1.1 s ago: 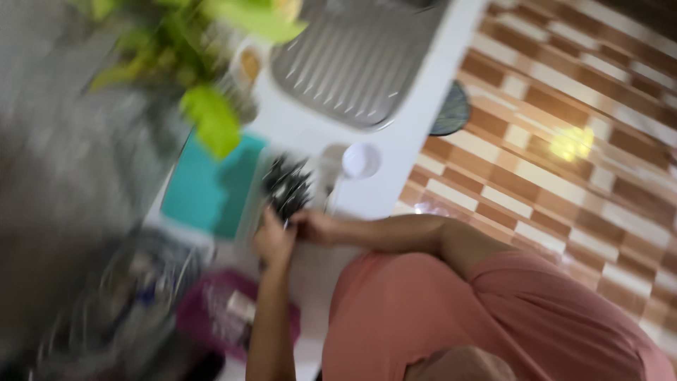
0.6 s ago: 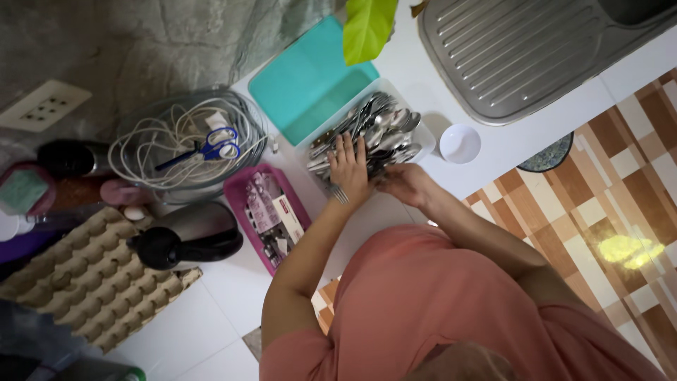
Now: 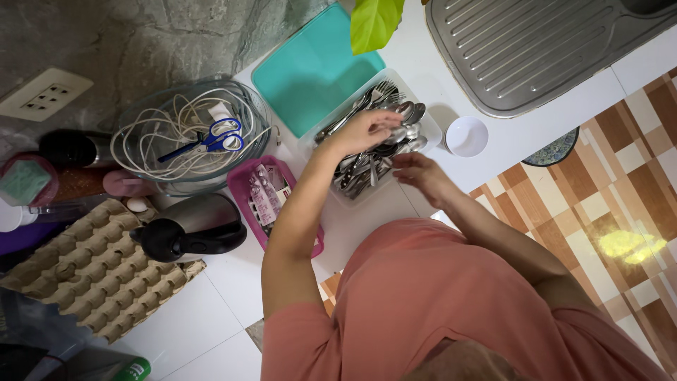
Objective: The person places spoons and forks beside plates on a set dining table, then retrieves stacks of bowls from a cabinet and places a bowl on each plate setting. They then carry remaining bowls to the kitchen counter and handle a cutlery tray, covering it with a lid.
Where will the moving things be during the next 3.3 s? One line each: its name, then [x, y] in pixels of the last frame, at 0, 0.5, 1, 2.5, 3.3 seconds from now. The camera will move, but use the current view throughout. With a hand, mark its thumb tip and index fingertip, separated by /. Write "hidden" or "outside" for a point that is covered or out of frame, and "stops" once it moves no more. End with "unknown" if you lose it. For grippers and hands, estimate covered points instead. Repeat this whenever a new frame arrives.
teal plastic lid: [317, 70] [317, 70] [317, 65] [321, 75] [306, 107]
left hand: [394, 132]/[406, 114] [340, 146]/[334, 135] [297, 96]/[281, 76] [284, 112]/[272, 99] [260, 161]/[256, 148]
right hand: [400, 168]/[394, 155] [444, 159]/[448, 139] [451, 154]/[450, 141] [427, 172]/[421, 166] [450, 148]/[449, 139]

